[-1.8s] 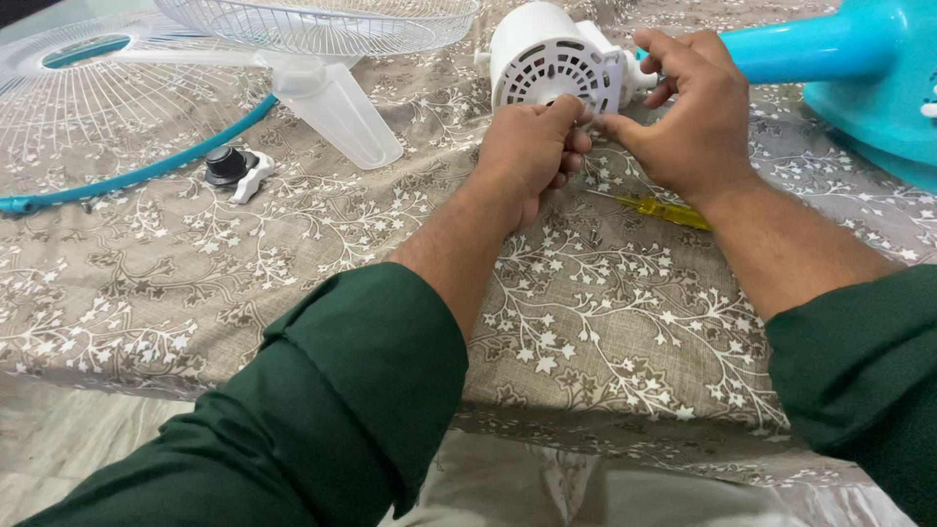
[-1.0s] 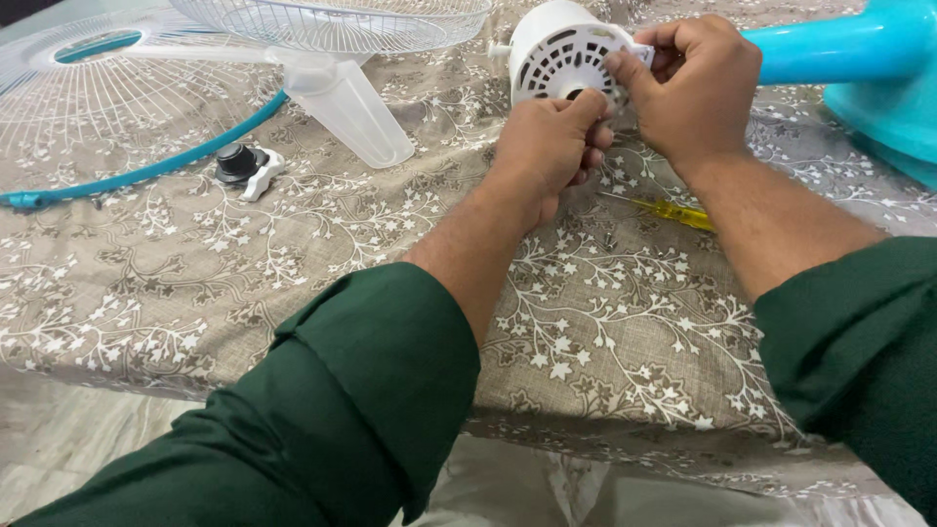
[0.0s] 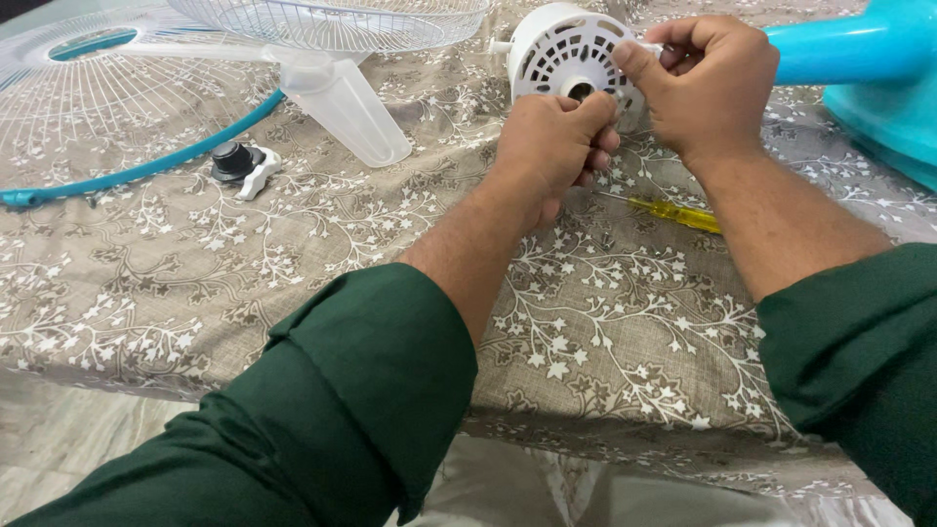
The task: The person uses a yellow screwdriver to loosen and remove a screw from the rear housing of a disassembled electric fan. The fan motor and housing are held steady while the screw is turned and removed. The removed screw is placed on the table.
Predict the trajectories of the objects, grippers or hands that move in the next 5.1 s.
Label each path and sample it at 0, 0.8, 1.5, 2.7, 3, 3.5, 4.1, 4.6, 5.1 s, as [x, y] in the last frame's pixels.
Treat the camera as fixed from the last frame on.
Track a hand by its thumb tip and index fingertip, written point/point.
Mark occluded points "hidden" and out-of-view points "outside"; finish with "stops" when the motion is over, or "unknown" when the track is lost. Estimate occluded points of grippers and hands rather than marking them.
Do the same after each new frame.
small metal screw: hidden [604, 48] [580, 62] [574, 70] stops
right hand: [629, 58]/[655, 51] [611, 57]/[615, 49] [585, 66]/[596, 67] [583, 72]/[589, 75] [583, 70]/[590, 72] [581, 70]/[589, 71] [595, 70]/[597, 62] [585, 73]/[596, 71] [583, 80]/[597, 80]

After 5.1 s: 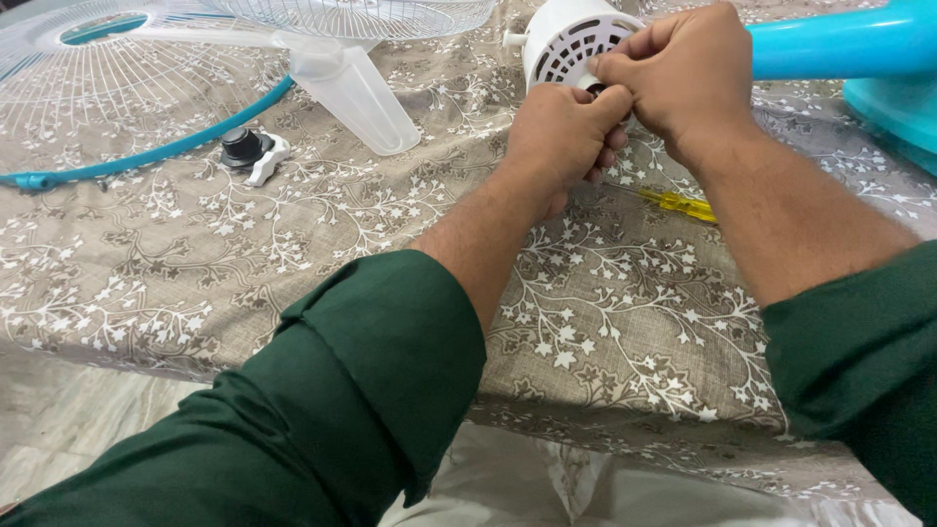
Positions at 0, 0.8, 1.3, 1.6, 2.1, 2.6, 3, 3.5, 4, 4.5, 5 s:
yellow screwdriver: [679, 203] [679, 203] [679, 203] [686, 206] [696, 128] [618, 80] [611, 86] [614, 84] [627, 99] [641, 102] [641, 100]
white vented fan motor housing: [578, 48] [579, 48] [590, 49] [591, 49] [594, 37] [589, 41] stops
right hand: [597, 66]/[611, 66] [602, 51]/[640, 64] outside/[656, 34] [667, 209]/[676, 180] [696, 113]/[684, 120] [645, 81]/[641, 94] [644, 87]/[643, 96] [645, 84]/[650, 92] [641, 96]/[651, 109] [646, 80]/[656, 94] [647, 78]/[632, 92]

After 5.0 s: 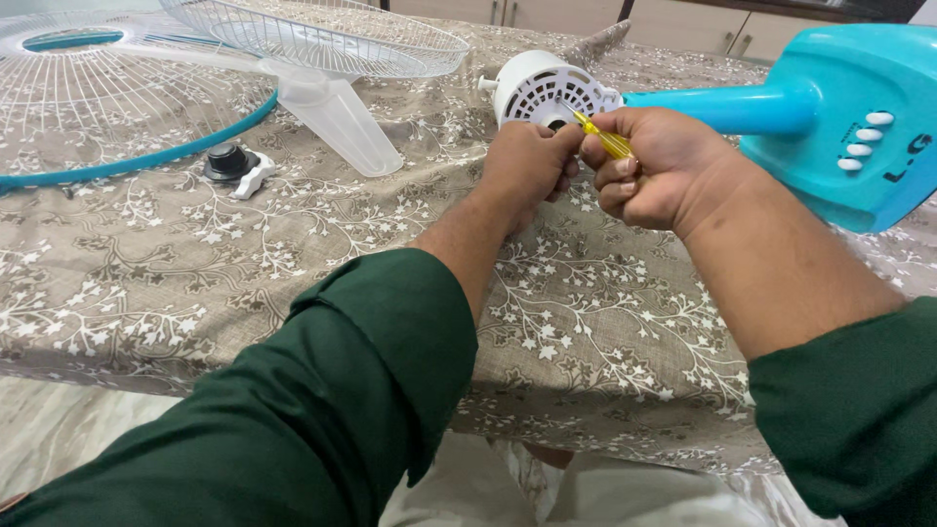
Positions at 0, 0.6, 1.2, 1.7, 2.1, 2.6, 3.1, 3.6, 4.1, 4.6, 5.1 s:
yellow screwdriver: [603, 138] [588, 134] [587, 122] [599, 133] [601, 136] [599, 143] [624, 142] [670, 210] [647, 198] [647, 198] hidden
small metal screw: hidden hidden hidden hidden hidden hidden hidden hidden [614, 260] [645, 160] [586, 130]
left hand: [579, 131]/[576, 164] [580, 133]/[573, 165] [578, 132]/[574, 162] [579, 135]/[572, 164] [576, 133]/[572, 169] [576, 134]/[573, 169] [574, 138]/[571, 167] [573, 138]/[578, 162] [571, 137]/[578, 159] [579, 125]/[586, 149] [583, 106]/[583, 143]
right hand: [599, 124]/[588, 134] [596, 127]/[595, 148] [592, 131]/[596, 153] [593, 108]/[592, 128] [596, 109]/[591, 125] [601, 117]/[591, 131] [631, 131]/[609, 141] [671, 220]/[680, 202] [622, 271]/[622, 254] [649, 167]/[643, 177] [599, 131]/[583, 132]

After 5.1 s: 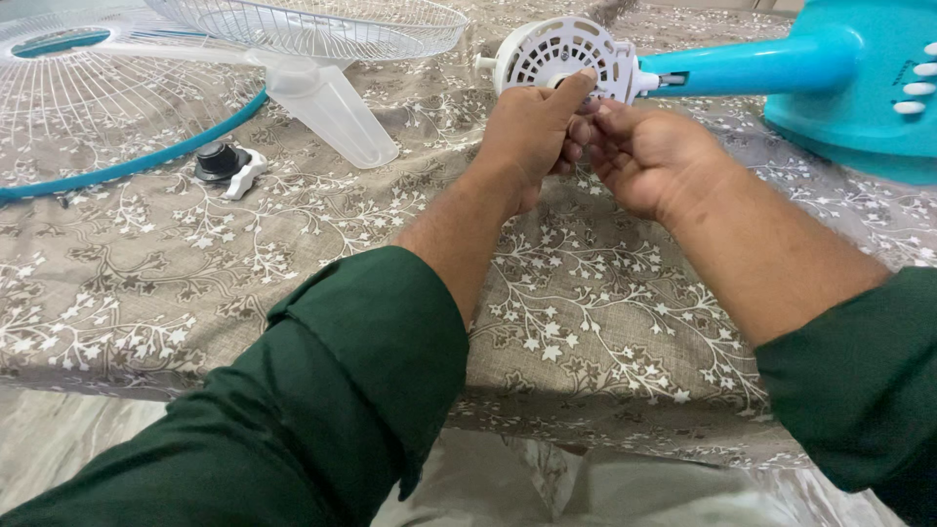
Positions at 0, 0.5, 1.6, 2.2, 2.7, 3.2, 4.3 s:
yellow screwdriver: hidden hidden hidden hidden hidden [685, 189] [601, 151]
left hand: [586, 78]/[588, 119] [584, 88]/[587, 127] [580, 95]/[586, 129] [580, 98]/[580, 140] [583, 99]/[584, 132] [578, 115]/[583, 139] [576, 117]/[575, 152]
right hand: [606, 104]/[589, 107] [591, 98]/[585, 112] [575, 94]/[595, 114] [573, 102]/[584, 114] [591, 117]/[581, 126] [694, 212]/[704, 210] [600, 161]/[602, 178]

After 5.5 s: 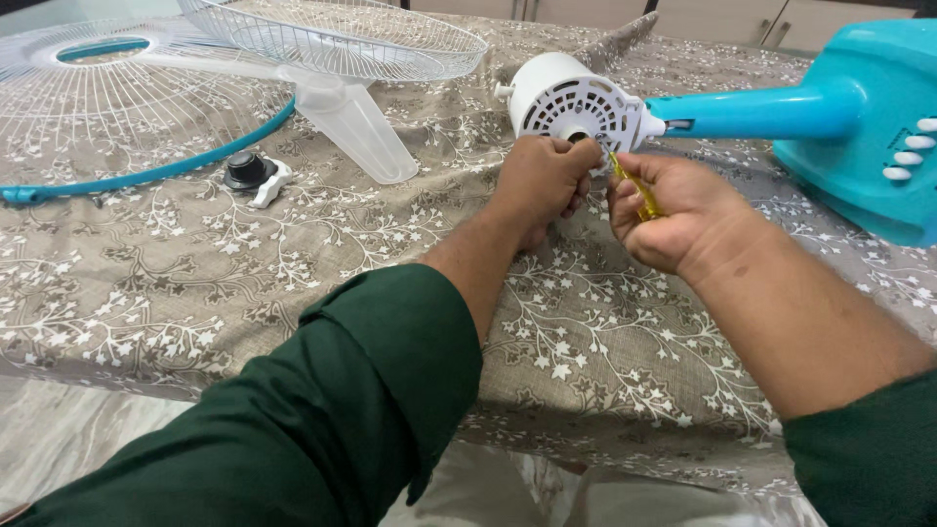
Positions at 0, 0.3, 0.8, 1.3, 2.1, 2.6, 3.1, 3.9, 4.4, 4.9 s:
yellow screwdriver: [630, 181] [613, 176] [614, 175] [607, 187] [612, 196] [608, 186] [609, 185] [611, 190] [618, 188] [608, 182]
right hand: [624, 158]/[614, 167] [621, 166]/[600, 173] [621, 176]/[609, 171] [617, 171]/[597, 184] [620, 171]/[606, 182] [623, 174]/[599, 189] [617, 175]/[600, 185] [619, 174]/[600, 195] [626, 169]/[607, 193] [612, 164]/[603, 187]

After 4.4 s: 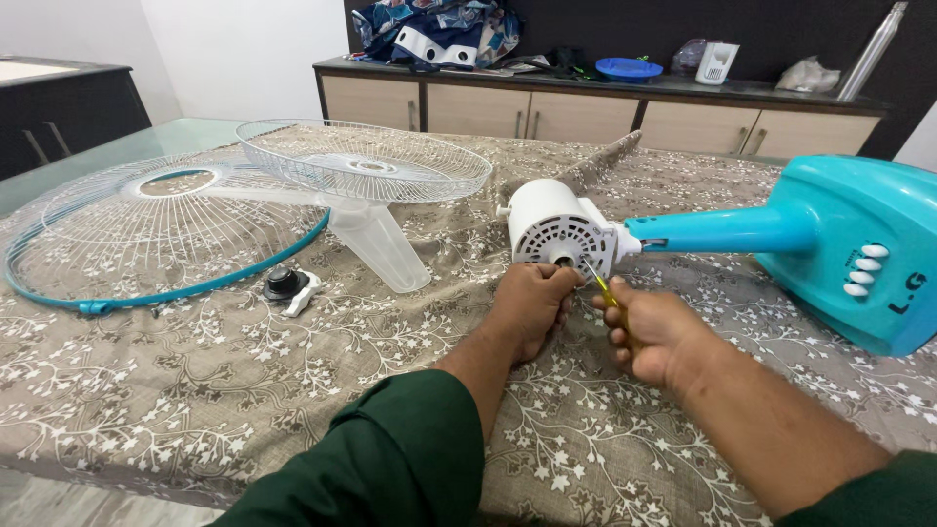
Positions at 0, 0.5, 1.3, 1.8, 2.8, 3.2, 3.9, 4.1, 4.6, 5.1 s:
yellow screwdriver: [611, 300] [601, 294] [599, 291] [608, 307] [604, 300] [604, 308] [581, 273] [582, 269] [594, 276] [595, 274]
right hand: [616, 284]/[601, 305] [604, 279]/[597, 299] [608, 282]/[597, 297] [608, 284]/[595, 305] [609, 282]/[593, 295] [608, 285]/[590, 305] [584, 285]/[587, 278] [585, 282]/[593, 276] [584, 287]/[593, 266] [589, 285]/[593, 264]

